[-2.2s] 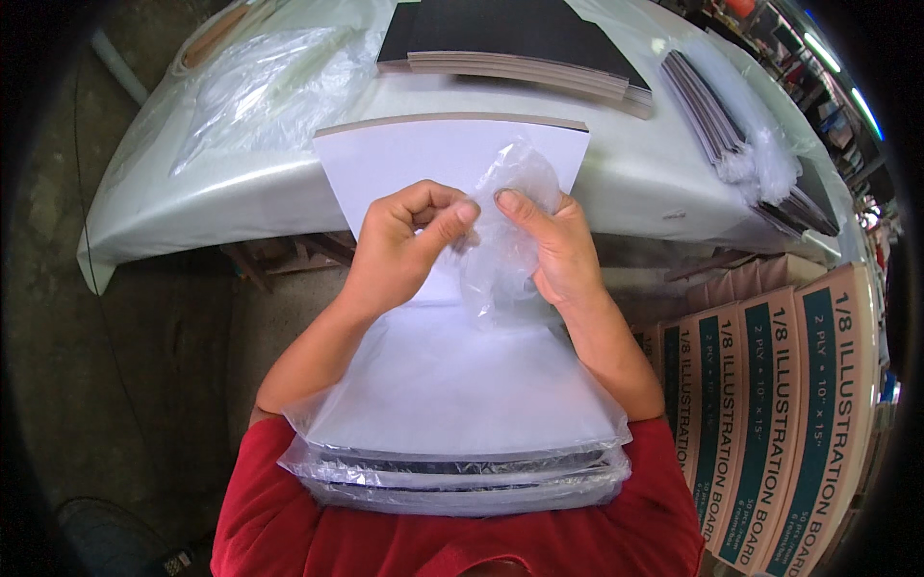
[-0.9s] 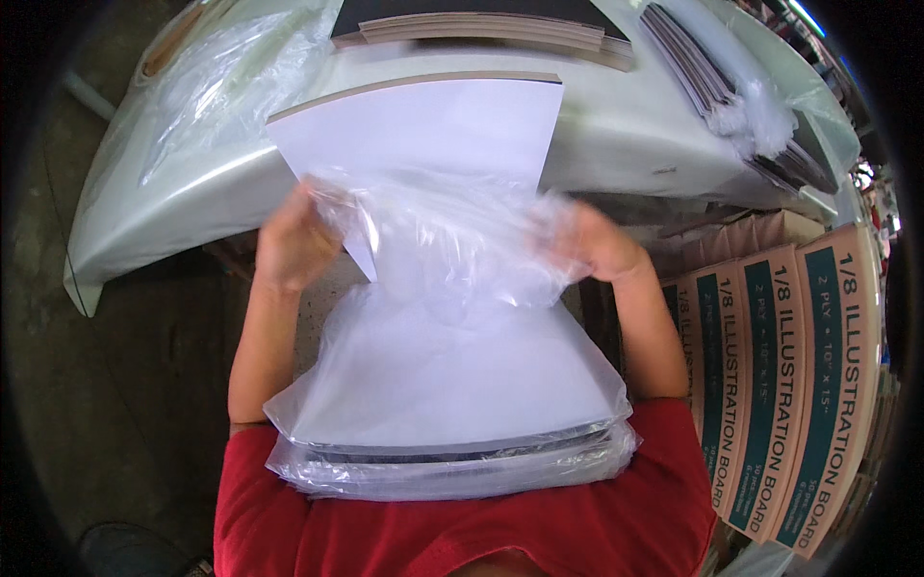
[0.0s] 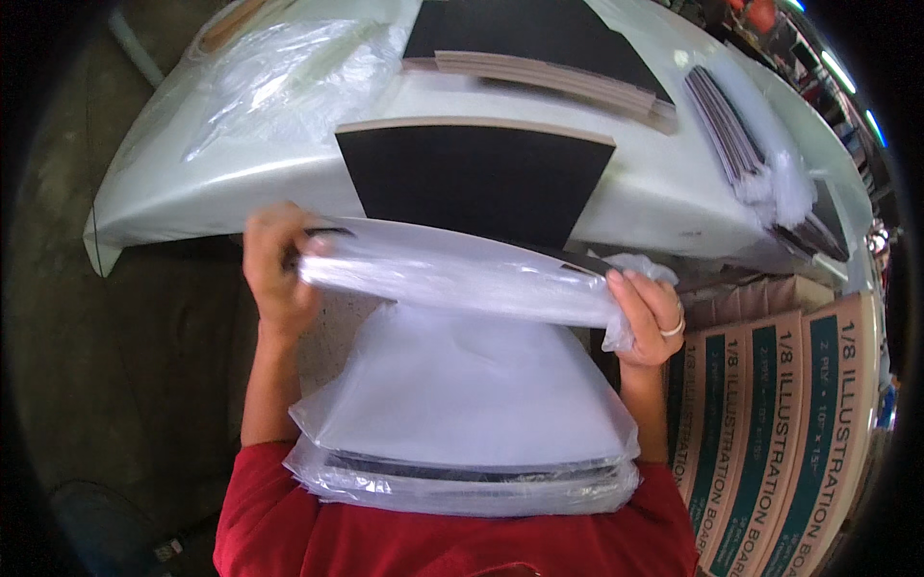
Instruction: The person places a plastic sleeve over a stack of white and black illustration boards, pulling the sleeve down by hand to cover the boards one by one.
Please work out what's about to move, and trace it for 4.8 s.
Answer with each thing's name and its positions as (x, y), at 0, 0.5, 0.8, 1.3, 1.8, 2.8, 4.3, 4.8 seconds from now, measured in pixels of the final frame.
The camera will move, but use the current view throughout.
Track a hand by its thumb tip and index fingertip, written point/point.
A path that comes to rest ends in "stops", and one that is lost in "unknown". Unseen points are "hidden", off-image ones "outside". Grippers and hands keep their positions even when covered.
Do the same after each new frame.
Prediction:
clear plastic sleeve: (455, 284) (450, 273) (435, 356) (473, 387) stops
clear plastic sleeve: hidden (696, 328) (633, 322) (751, 276) (609, 268) (577, 256) (450, 266) (479, 224)
white and black illustration board: (455, 267) (448, 278) (436, 356) (473, 387) stops
white and black illustration board: (474, 185) (474, 185) (474, 185) (474, 185) (474, 185) (474, 185) (449, 299) (475, 221)
left hand: (320, 227)/(324, 220) (337, 260)/(346, 261) (354, 288)/(356, 291) (352, 314)/(365, 279) (498, 210)/(495, 218) (377, 197)/(393, 219) (332, 238)/(337, 214) (369, 283)/(376, 283)
right hand: (610, 287)/(620, 264) (553, 273)/(547, 271) (531, 304)/(528, 301) (659, 184)/(620, 161) (535, 205)/(526, 204) (570, 270)/(549, 268) (618, 246)/(616, 220) (551, 298)/(550, 292)

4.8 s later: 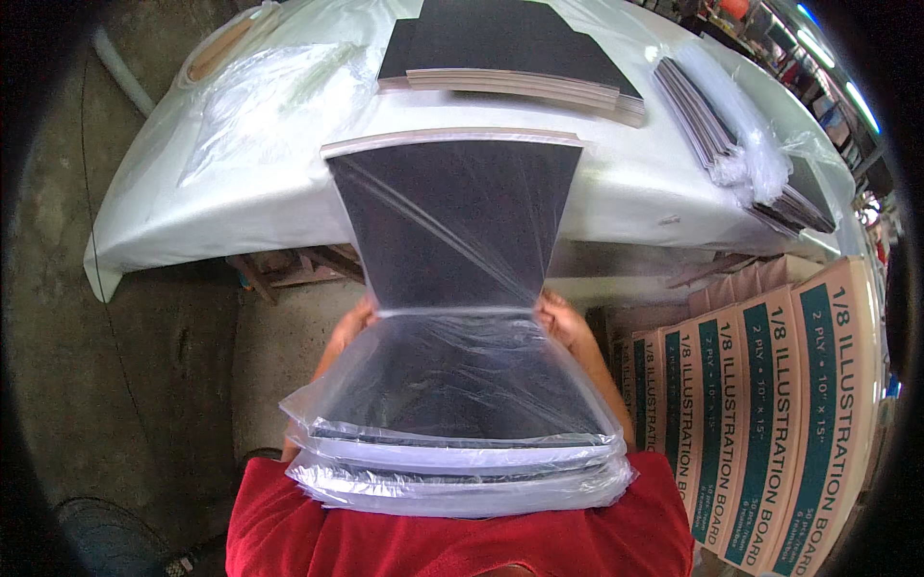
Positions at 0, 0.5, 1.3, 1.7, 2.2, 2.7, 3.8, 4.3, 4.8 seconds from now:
clear plastic sleeve: (455, 228) (461, 389) (461, 389) (461, 389) (461, 389) (461, 389) (461, 389) (461, 389) hidden
clear plastic sleeve: hidden hidden (364, 119) (469, 313) (508, 287) (503, 288) (463, 278) (451, 260) (473, 370)
white and black illustration board: (455, 228) (461, 389) (461, 389) (461, 389) (461, 389) (461, 389) (461, 389) (461, 389) hidden
white and black illustration board: (458, 181) (458, 181) (458, 181) (458, 181) (458, 181) (458, 181) (458, 181) (448, 277) (472, 370)
left hand: (364, 296)/(371, 297) (353, 294)/(352, 292) (437, 190)/(435, 153) (484, 305)/(472, 279) (506, 225)/(501, 228) (501, 219)/(495, 233) (357, 231)/(379, 235) (339, 255)/(345, 233) (389, 323)/(396, 322)
right hand: (542, 301)/(540, 295) (565, 291)/(565, 282) (486, 190)/(467, 174) (531, 285)/(517, 282) (544, 224)/(536, 217) (534, 228)/(521, 229) (607, 294)/(562, 267) (608, 232)/(604, 197) (535, 304)/(535, 295)

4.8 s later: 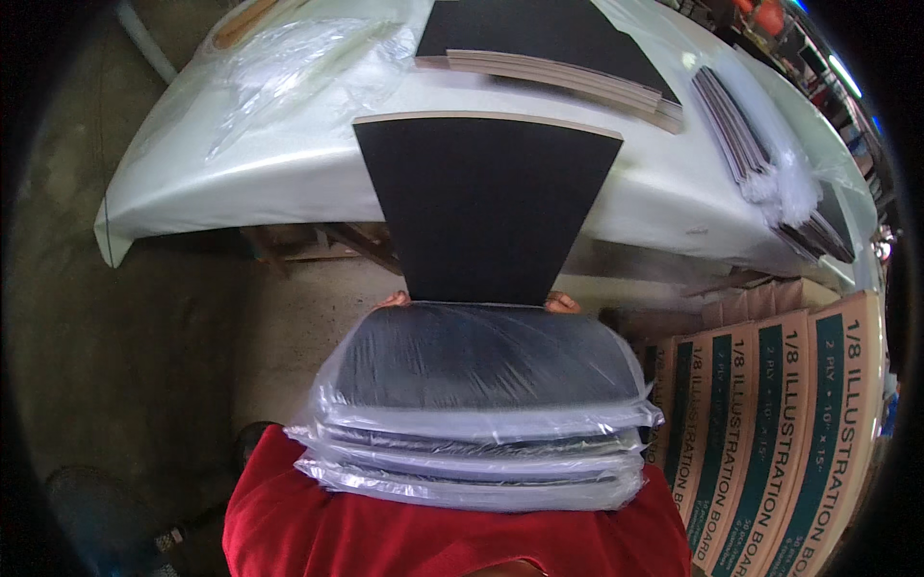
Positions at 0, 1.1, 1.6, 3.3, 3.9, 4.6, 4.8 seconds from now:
clear plastic sleeve: (484, 361) (477, 381) stops
clear plastic sleeve: hidden (487, 250) (515, 279) (498, 240) (464, 228) (497, 197) (500, 186)
white and black illustration board: (484, 361) (477, 381) stops
left hand: (403, 306)/(410, 306) (535, 271)/(556, 200) (538, 245)/(530, 233) (330, 149)/(354, 158) (303, 220)/(355, 196) (365, 235)/(361, 249) (369, 290)/(383, 289)
right hand: (552, 299)/(552, 289) (554, 271)/(538, 272) (572, 233)/(560, 216) (609, 284)/(587, 268) (596, 228)/(601, 201) (580, 262)/(573, 256) (582, 288)/(567, 281)

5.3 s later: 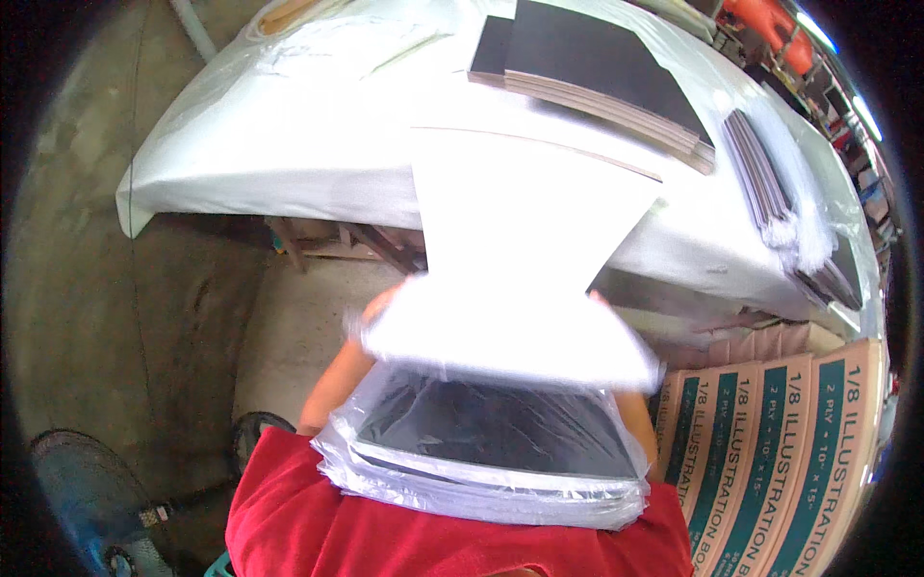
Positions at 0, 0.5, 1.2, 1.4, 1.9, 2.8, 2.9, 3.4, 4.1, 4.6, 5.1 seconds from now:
clear plastic sleeve: (502, 335) (452, 346) stops
white and black illustration board: (502, 335) (452, 346) stops
pack of clear plastic sleeves: (361, 46) (361, 46) (315, 52) (331, 58) (344, 114) (350, 117) (343, 117) (349, 124) (360, 118) (345, 110) (356, 96)
left hand: (411, 276)/(434, 282) (368, 169)/(366, 182) (352, 55)/(341, 49) (398, 80)/(392, 80) (362, 99)/(360, 88) (381, 89)/(388, 79) (380, 86)/(384, 77) (368, 70)/(376, 80) (390, 66)/(385, 58) (366, 82)/(365, 70) (367, 69)/(366, 72)
right hand: (590, 298)/(578, 300) (664, 260)/(663, 258) (391, 51)/(374, 35) (415, 37)/(406, 31) (391, 99)/(388, 92) (402, 72)/(404, 67) (401, 92)/(397, 78) (373, 69)/(375, 78) (387, 101)/(409, 96) (379, 140)/(378, 132) (377, 140)/(378, 133)

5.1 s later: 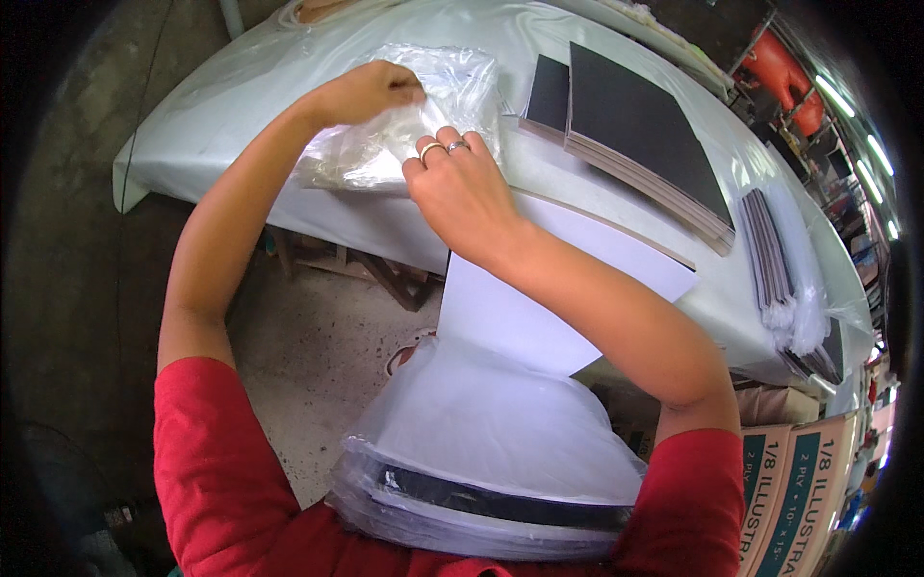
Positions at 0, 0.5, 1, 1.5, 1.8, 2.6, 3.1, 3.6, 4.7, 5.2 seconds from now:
pack of clear plastic sleeves: (404, 123) (403, 120) (412, 116) (420, 116) (426, 115) (416, 123) (416, 126) (430, 116) stops
bunch of clear plastic sleeves: hidden hidden hidden hidden (435, 112) (411, 51) (408, 40) (566, 68) (607, 324) (606, 334)
left hand: (421, 94)/(416, 96) (414, 72)/(414, 69) (389, 102)/(395, 85) (400, 96)/(410, 83) (412, 128)/(412, 107) (391, 23)/(395, 24) outside outside/(170, 19) (581, 299)/(566, 286) (598, 301)/(572, 288)
right hand: (425, 181)/(427, 172) (434, 174)/(435, 165) (411, 183)/(414, 181) (400, 175)/(399, 169) (405, 196)/(408, 188) (393, 159)/(386, 113) (384, 166)/(399, 136) (315, 256)/(312, 196) (699, 300)/(655, 281) (712, 308)/(685, 285)

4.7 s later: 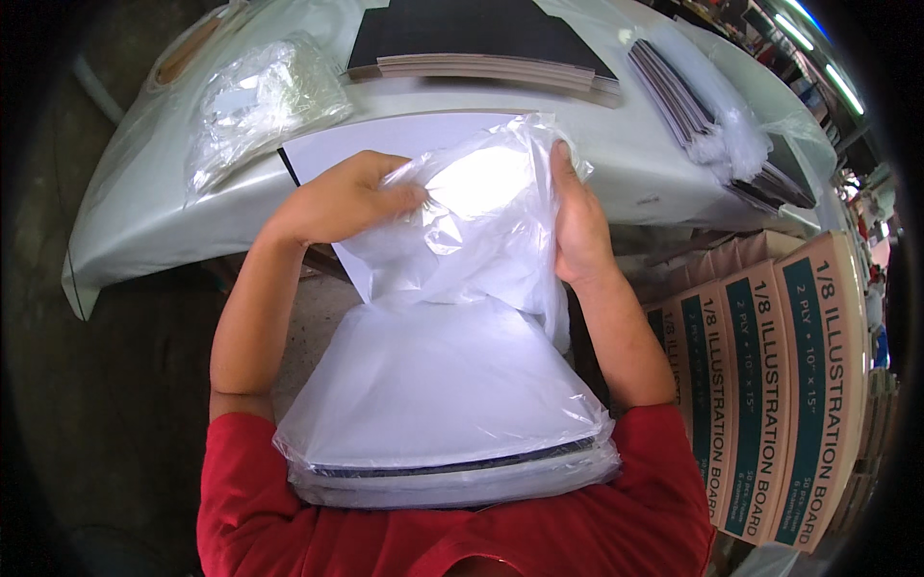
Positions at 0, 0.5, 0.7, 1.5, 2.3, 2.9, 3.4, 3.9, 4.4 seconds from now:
bunch of clear plastic sleeves: (474, 209) (471, 217) (465, 215) (453, 243) (505, 241) (471, 250) (461, 241) (465, 248) (483, 242)
left hand: (426, 195)/(421, 192) (436, 188)/(427, 191) (414, 187)/(401, 203) (384, 148)/(390, 189) (474, 256)/(463, 230) (446, 191)/(449, 206) (436, 184)/(444, 202) (439, 176)/(443, 189) (443, 191)/(449, 196)
right hand: (563, 145)/(515, 149) (580, 146)/(546, 139) (602, 152)/(552, 147) (540, 178)/(496, 173) (522, 196)/(512, 190) (494, 199)/(484, 188) (497, 169)/(487, 159) (506, 181)/(507, 202) (531, 183)/(511, 180)

